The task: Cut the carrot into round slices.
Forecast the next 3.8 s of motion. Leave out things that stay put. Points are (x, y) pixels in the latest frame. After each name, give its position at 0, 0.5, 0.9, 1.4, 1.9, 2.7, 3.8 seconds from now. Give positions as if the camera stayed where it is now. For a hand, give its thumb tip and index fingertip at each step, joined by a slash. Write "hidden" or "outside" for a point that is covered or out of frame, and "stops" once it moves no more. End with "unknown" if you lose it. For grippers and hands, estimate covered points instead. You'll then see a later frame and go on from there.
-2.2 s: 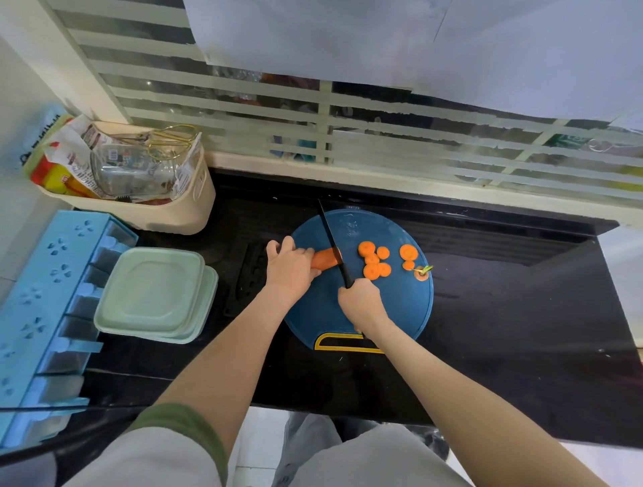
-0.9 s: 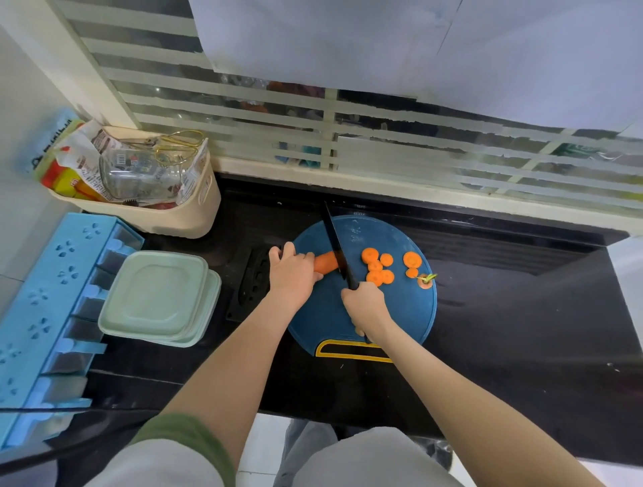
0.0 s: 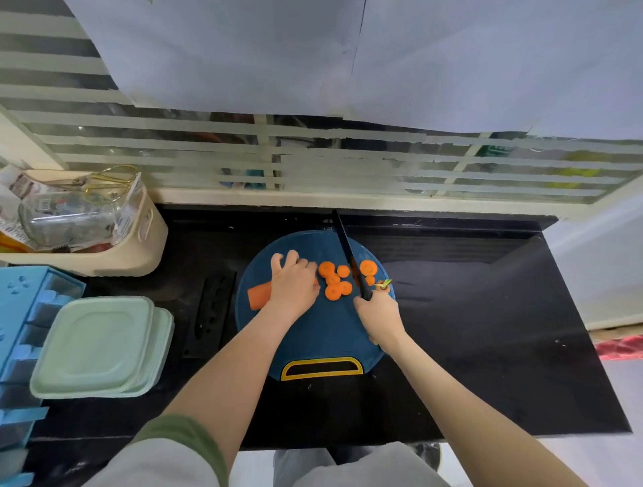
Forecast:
black kitchen knife: (348, 252) (351, 247) (303, 261) (283, 266) (281, 265) (281, 266) (310, 272)
carrot: (264, 294) (264, 294) (277, 287) (276, 284) (275, 283) (274, 283) (274, 291)
round carrot slice: (317, 278) (335, 275) stops
left hand: (317, 277)/(314, 265) (336, 277)/(332, 254) (281, 299)/(267, 283) (278, 289)/(268, 274) (276, 287)/(267, 276) (276, 287)/(267, 278) (275, 295)/(269, 275)
right hand: (360, 299)/(362, 309) (364, 293)/(369, 302) (320, 303)/(329, 310) (304, 309)/(307, 319) (304, 308)/(307, 317) (302, 306)/(308, 311) (325, 315)/(327, 320)

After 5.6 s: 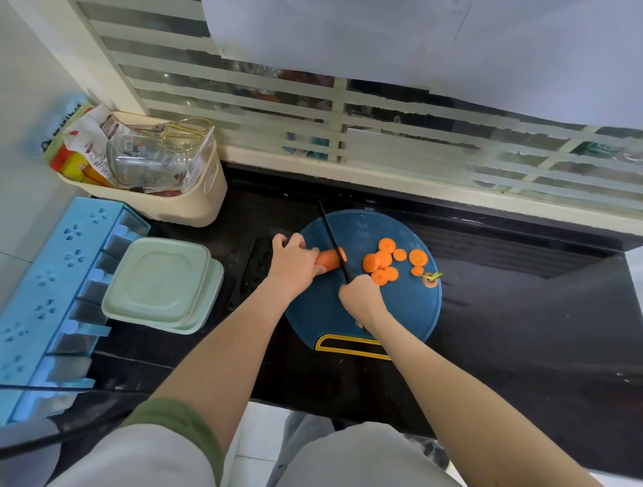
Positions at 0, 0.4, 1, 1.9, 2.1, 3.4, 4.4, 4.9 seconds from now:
black kitchen knife: hidden (336, 248) (400, 244) (333, 252) (331, 250) (337, 252) (330, 246) (326, 243)
left hand: (324, 261)/(315, 252) (323, 264)/(314, 255) (328, 276)/(320, 235) (319, 264)/(308, 259) (319, 262)/(308, 255) (318, 265)/(305, 255) (319, 263)/(307, 258) (319, 262)/(308, 252)

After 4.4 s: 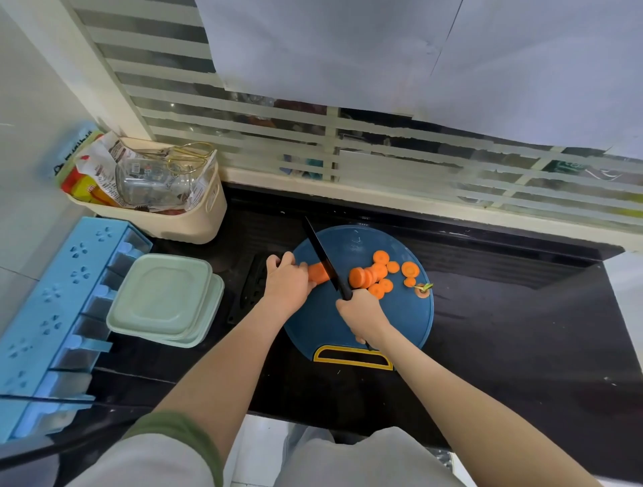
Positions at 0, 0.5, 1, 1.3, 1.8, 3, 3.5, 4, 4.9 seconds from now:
black kitchen knife: (325, 259) (321, 257) (317, 255) (332, 256) (343, 253) (327, 260) (325, 262) (321, 261) (352, 250)
round carrot slice: hidden hidden hidden (328, 262) (346, 261) stops

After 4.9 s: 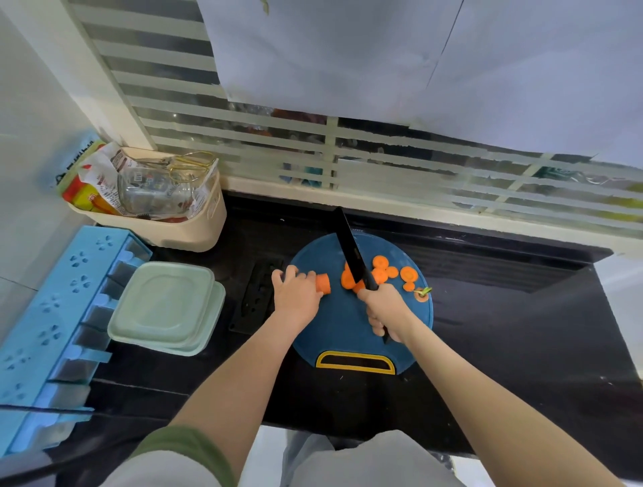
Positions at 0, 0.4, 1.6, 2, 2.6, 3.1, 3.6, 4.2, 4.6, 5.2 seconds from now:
black kitchen knife: (354, 255) (330, 261) (320, 265) (324, 277) (354, 262) (323, 263) (321, 271) (315, 266) (315, 266) (320, 270)
left hand: (320, 285)/(312, 272) (321, 285)/(310, 276) (319, 279)/(311, 276) (321, 279)/(306, 274) (319, 283)/(308, 271) (316, 283)/(306, 275) (316, 279)/(306, 280) (307, 276)/(303, 278) (311, 275)/(303, 275) (311, 284)/(303, 274)
right hand: (361, 297)/(372, 298) (346, 306)/(353, 311) (328, 317)/(329, 321) (343, 321)/(345, 326) (355, 304)/(368, 308) (340, 308)/(345, 316) (338, 315)/(342, 322) (331, 310)/(337, 312) (330, 318)/(332, 316) (338, 315)/(339, 316)

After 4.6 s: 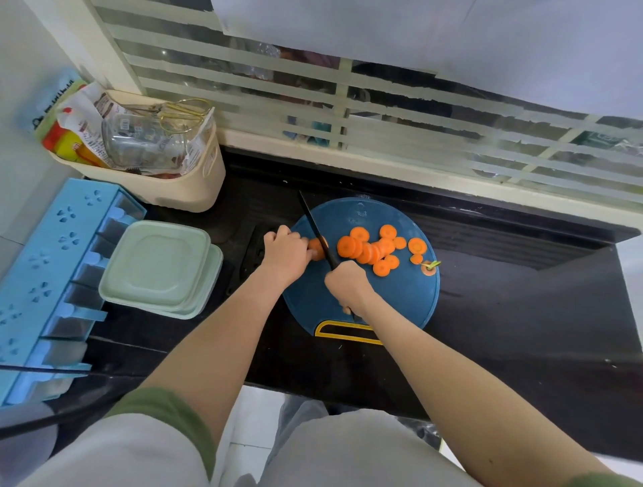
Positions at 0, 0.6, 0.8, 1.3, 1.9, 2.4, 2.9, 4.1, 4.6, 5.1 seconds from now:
black kitchen knife: (318, 234) (323, 238) (321, 237) (341, 227) (325, 234) (318, 238) (315, 235) (338, 237) (350, 229) (337, 238)
carrot: (314, 249) (315, 252) (315, 254) (318, 254) (323, 250) (317, 252) (316, 252) (312, 255) (319, 260) (319, 264)
left hand: (313, 243)/(305, 243) (313, 252)/(305, 242) (312, 255)/(305, 242) (316, 258)/(314, 248) (324, 246)/(313, 249) (319, 253)/(308, 253) (313, 252)/(308, 253) (311, 256)/(306, 248) (317, 253)/(318, 244) (319, 255)/(320, 248)
right hand: (331, 288)/(334, 287) (340, 285)/(341, 287) (337, 282)/(341, 281) (354, 273)/(362, 275) (342, 280)/(347, 288) (334, 282)/(337, 290) (331, 279)/(338, 283) (350, 286)/(360, 288) (358, 277)/(370, 284) (350, 283)/(356, 292)

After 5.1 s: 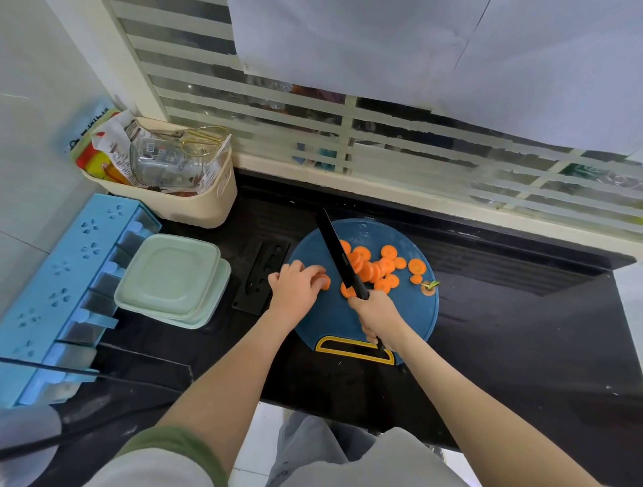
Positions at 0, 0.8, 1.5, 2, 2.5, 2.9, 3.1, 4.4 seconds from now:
black kitchen knife: (340, 256) (326, 263) (324, 265) (321, 264) (320, 258) (317, 261) (321, 264) (382, 244)
carrot: (321, 281) (319, 279) (320, 278) (320, 278) (317, 276) (318, 277) (311, 282) (339, 276)
left hand: (322, 273)/(323, 266) (313, 272)/(310, 271) (317, 270)/(317, 277) (316, 270)/(318, 278) (314, 267)/(317, 274) (315, 271)/(315, 278) (304, 278)/(303, 281) (343, 285)/(339, 258)
right hand: (351, 300)/(356, 309) (344, 306)/(349, 317) (343, 307)/(348, 316) (344, 310)/(345, 316) (338, 304)/(340, 305) (330, 304)/(334, 309) (335, 306)/(343, 310) (382, 288)/(389, 300)

